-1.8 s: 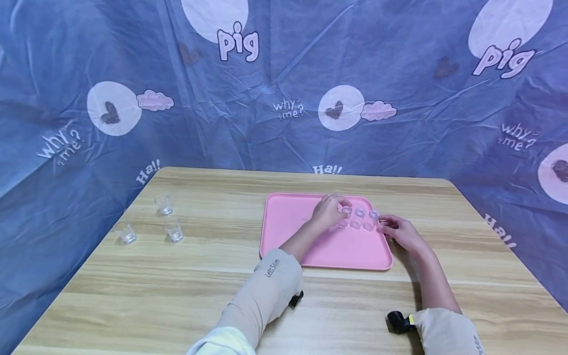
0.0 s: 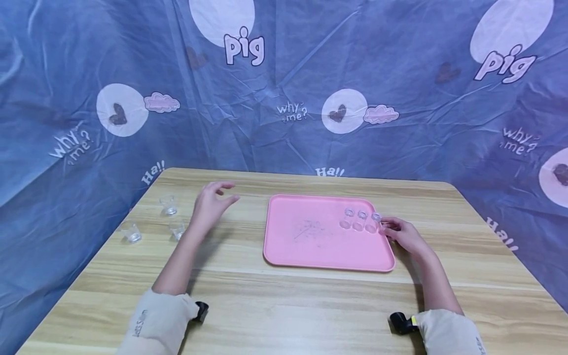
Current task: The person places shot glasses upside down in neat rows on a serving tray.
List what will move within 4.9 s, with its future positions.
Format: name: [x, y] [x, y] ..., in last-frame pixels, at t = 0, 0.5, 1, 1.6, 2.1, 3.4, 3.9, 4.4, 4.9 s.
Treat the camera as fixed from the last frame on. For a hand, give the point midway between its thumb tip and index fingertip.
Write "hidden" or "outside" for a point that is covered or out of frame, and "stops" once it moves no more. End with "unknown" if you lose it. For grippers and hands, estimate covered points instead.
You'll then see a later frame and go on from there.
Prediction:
clear shot glass: [177, 232] [177, 232] [177, 232] [177, 230] [179, 230] [183, 225] [198, 219] [221, 209] [250, 203]
left hand: [240, 191] [195, 199] [183, 215] [186, 226] [186, 233] [190, 229] [204, 224] [227, 214] [257, 208]

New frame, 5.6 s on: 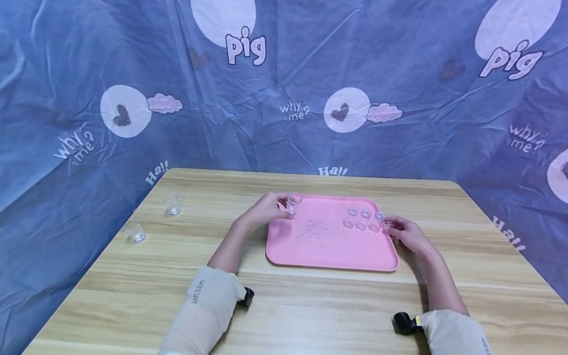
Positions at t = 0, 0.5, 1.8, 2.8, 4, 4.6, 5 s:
clear shot glass: [293, 204] [309, 206] [327, 210] [324, 216] [338, 216] stops
left hand: [299, 212] [315, 214] [330, 213] [338, 208] [351, 211] [349, 208] [335, 199]

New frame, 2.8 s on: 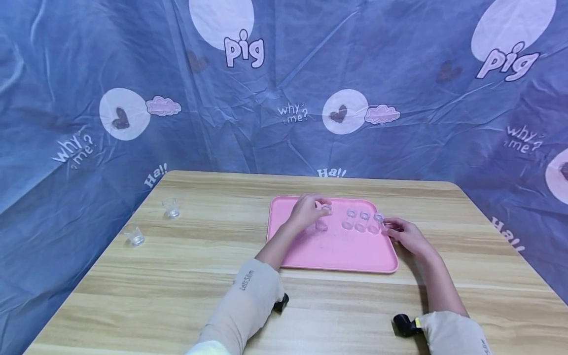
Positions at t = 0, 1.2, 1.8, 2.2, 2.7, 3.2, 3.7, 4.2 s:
clear shot glass: [323, 218] [337, 218] stops
left hand: [337, 209] [350, 212] [348, 209] [333, 200] [291, 187] [236, 183] [185, 191] [170, 199]

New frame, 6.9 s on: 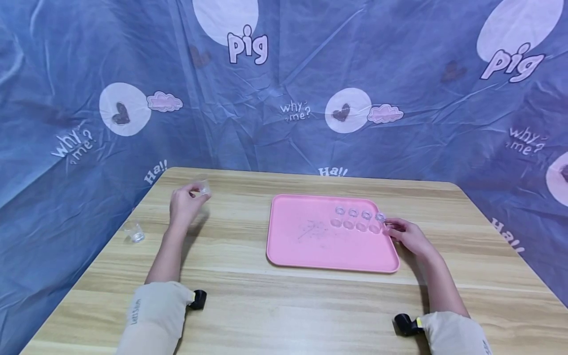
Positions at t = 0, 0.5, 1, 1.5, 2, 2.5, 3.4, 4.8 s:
clear shot glass: [202, 187] [230, 184] [259, 181] [284, 187] [305, 192] [314, 196] [315, 201] [324, 214]
left hand: [208, 191] [235, 188] [265, 188] [290, 192] [311, 197] [320, 202] [318, 206] [333, 207]

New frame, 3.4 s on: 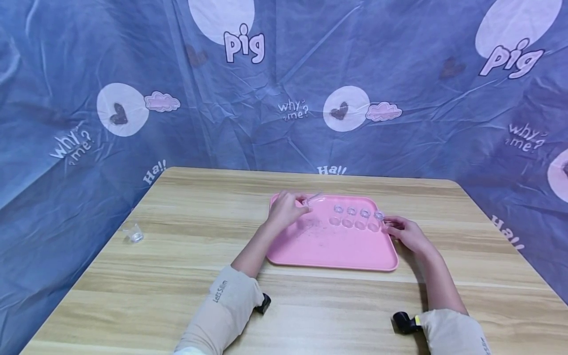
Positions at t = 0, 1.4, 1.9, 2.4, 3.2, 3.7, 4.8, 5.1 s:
clear shot glass: [313, 200] [323, 213] stops
left hand: [316, 205] [332, 206] [332, 208] [333, 209] [291, 192] [224, 183] [121, 215] [129, 228]

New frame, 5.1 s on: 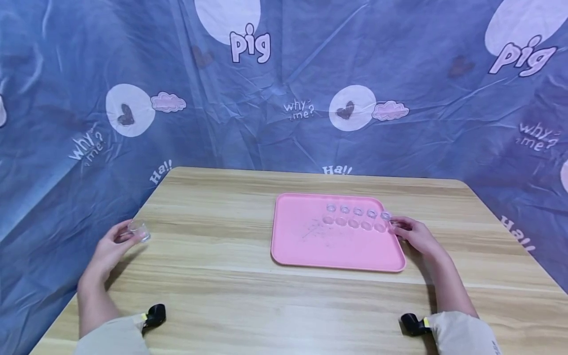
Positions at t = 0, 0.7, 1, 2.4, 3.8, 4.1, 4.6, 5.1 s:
clear shot glass: [140, 231] [141, 232] [141, 233] [149, 231] [221, 202] [238, 200] [264, 199] [285, 199]
left hand: [136, 228] [145, 239] [145, 239] [151, 234] [226, 208] [243, 207] [269, 206] [288, 208]

